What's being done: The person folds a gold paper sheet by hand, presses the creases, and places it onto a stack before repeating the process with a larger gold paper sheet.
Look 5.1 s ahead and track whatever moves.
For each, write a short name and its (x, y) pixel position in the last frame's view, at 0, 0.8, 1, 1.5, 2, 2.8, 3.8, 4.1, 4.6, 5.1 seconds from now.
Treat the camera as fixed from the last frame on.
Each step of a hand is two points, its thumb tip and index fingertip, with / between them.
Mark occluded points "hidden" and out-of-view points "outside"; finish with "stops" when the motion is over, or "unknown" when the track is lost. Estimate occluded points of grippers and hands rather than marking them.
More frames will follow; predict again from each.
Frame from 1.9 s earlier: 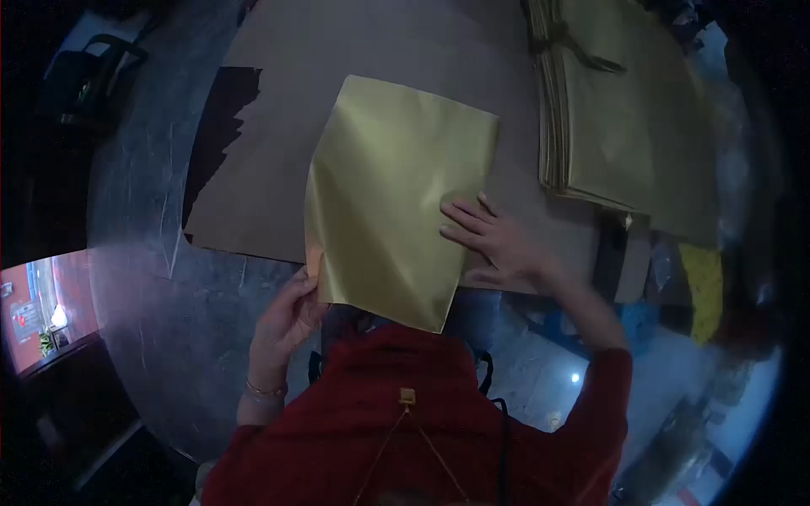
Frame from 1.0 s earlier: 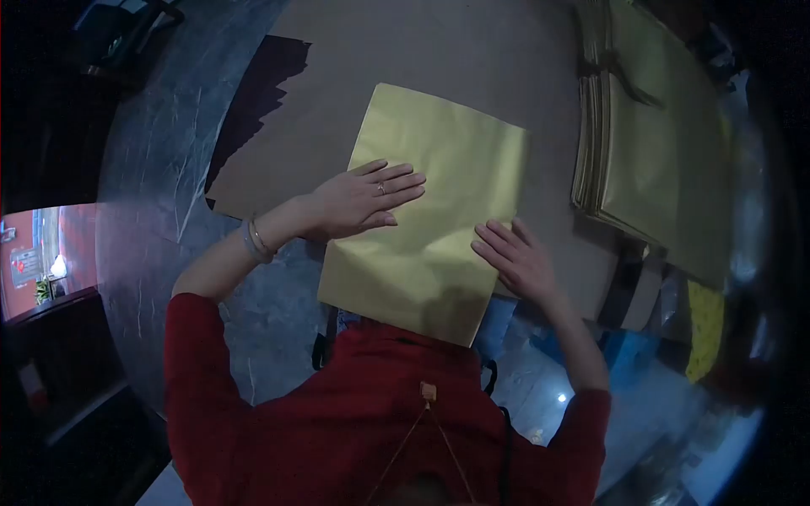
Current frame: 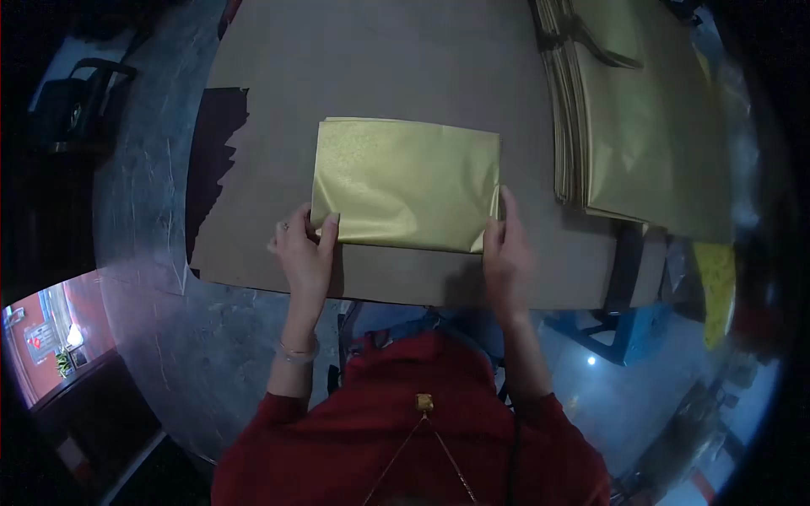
left hand: (335, 218)/(314, 209) (338, 215)/(315, 207) (338, 215)/(316, 208) (336, 215)/(316, 208) (335, 218)/(312, 210) (339, 216)/(319, 206) (415, 199)/(413, 153) (432, 191)/(419, 135) (416, 180)/(379, 119) (414, 177)/(378, 118)
right hand: (491, 224)/(503, 197) (496, 156)/(502, 149) (499, 164)/(499, 154) (503, 170)/(498, 158) (501, 173)/(501, 157) (501, 173)/(501, 145) (497, 175)/(499, 145) (497, 177)/(497, 146) (492, 175)/(497, 143) (499, 173)/(505, 144)

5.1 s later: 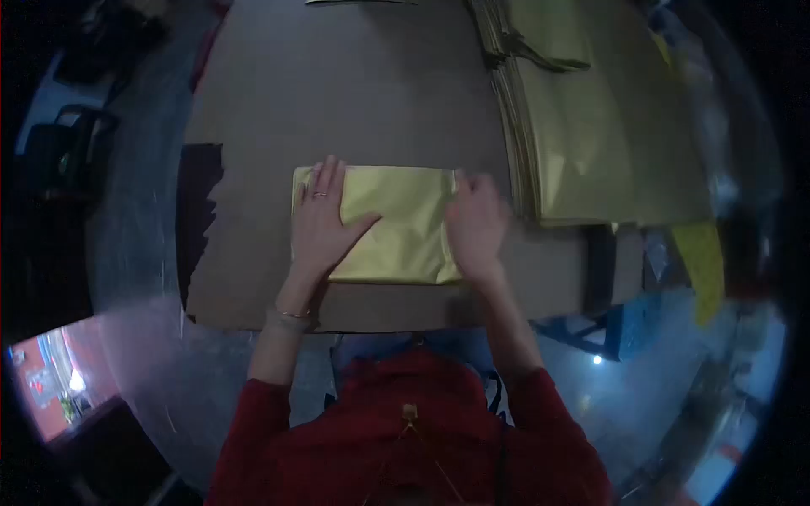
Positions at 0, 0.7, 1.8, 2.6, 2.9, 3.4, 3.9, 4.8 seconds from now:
left hand: (377, 215)/(338, 163) (368, 206)/(341, 159) (349, 194)/(318, 161) (341, 200)/(320, 167) (337, 198)/(310, 167) (365, 196)/(345, 162) (376, 203)/(348, 162) (391, 229)/(394, 204)
right hand: (458, 200)/(460, 171) (415, 202)/(435, 169) (424, 201)/(437, 166) (427, 195)/(434, 162) (427, 197)/(435, 163) (425, 198)/(432, 164) (426, 200)/(435, 166) (439, 225)/(441, 192)

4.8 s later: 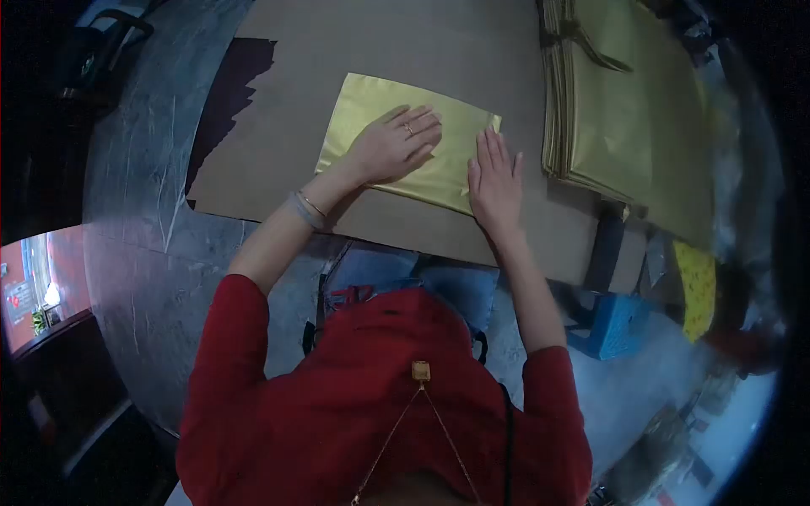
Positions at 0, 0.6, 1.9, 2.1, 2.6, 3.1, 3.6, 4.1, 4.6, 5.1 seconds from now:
small folded gold paper sheet: (410, 144) (406, 139) (404, 140) (405, 142) (408, 141) (404, 139) (405, 142) (408, 141) (411, 144) (419, 131)
left hand: (430, 152)/(439, 129) (456, 250)/(465, 207) (441, 246)/(450, 202) (415, 236)/(417, 192) (356, 215)/(344, 170) (442, 220)/(437, 178) (406, 230)/(394, 179) (385, 198)/(377, 159) (414, 215)/(419, 189) (419, 185)/(433, 165)

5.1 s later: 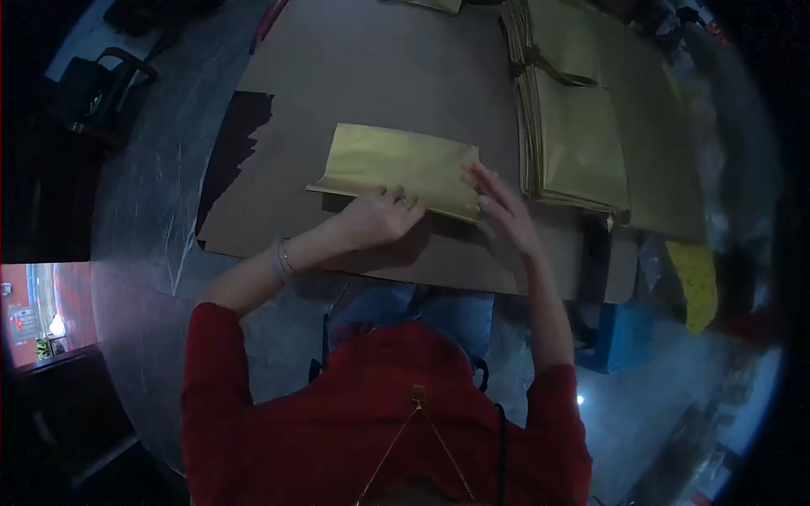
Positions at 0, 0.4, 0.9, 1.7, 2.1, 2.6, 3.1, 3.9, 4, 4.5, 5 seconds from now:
small folded gold paper sheet: (400, 170) (418, 137) (418, 186) (591, 133) (591, 141) (601, 146) (597, 141) (613, 136) stops
left hand: (404, 218)/(415, 199) (416, 73)/(403, 62) (351, 130)/(350, 132) (522, 127)/(511, 116) (558, 147)/(533, 125) unknown
right hand: (483, 194)/(476, 160) (501, 151)/(491, 156) (486, 193)/(475, 193) (602, 191)/(592, 161) (591, 205)/(584, 178) (573, 202)/(589, 175) (581, 195)/(591, 175) (628, 227)/(639, 208) (635, 225)/(640, 211) (642, 214)/(644, 211) (646, 214)/(649, 209)

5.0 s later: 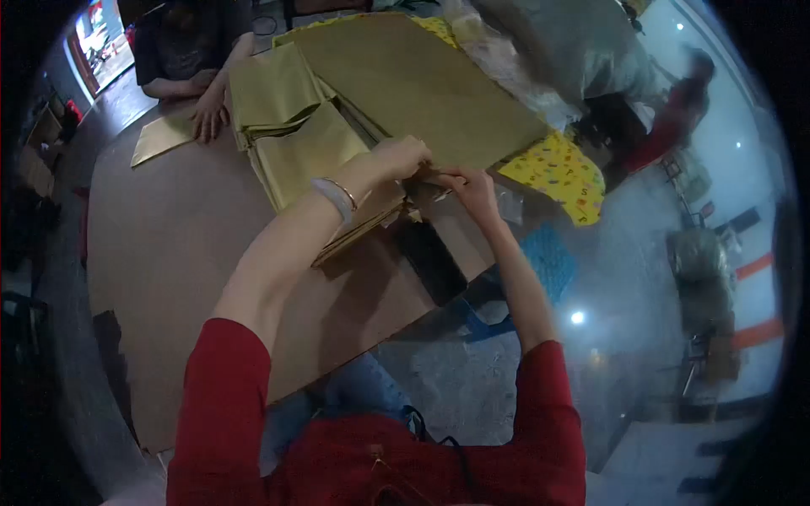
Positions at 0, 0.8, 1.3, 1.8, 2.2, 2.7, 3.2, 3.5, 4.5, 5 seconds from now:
large gold paper sheet: (424, 91) (417, 93) (418, 95) (417, 96) (418, 95) (417, 97) (414, 86) (414, 73) hidden hidden
left hand: (418, 167)/(425, 163) (426, 159)/(422, 156) (421, 172)/(422, 164) (426, 163)/(420, 157) (424, 169)/(421, 165) (423, 169)/(421, 162) (432, 148)/(434, 137) (440, 110)/(449, 103) unknown
right hand: (444, 175)/(445, 167) (440, 183)/(441, 173) (439, 180)/(439, 164) (439, 184)/(439, 168) (438, 181)/(438, 174) (441, 179)/(439, 173) (462, 153)/(457, 141) (482, 137)/(482, 111) unknown

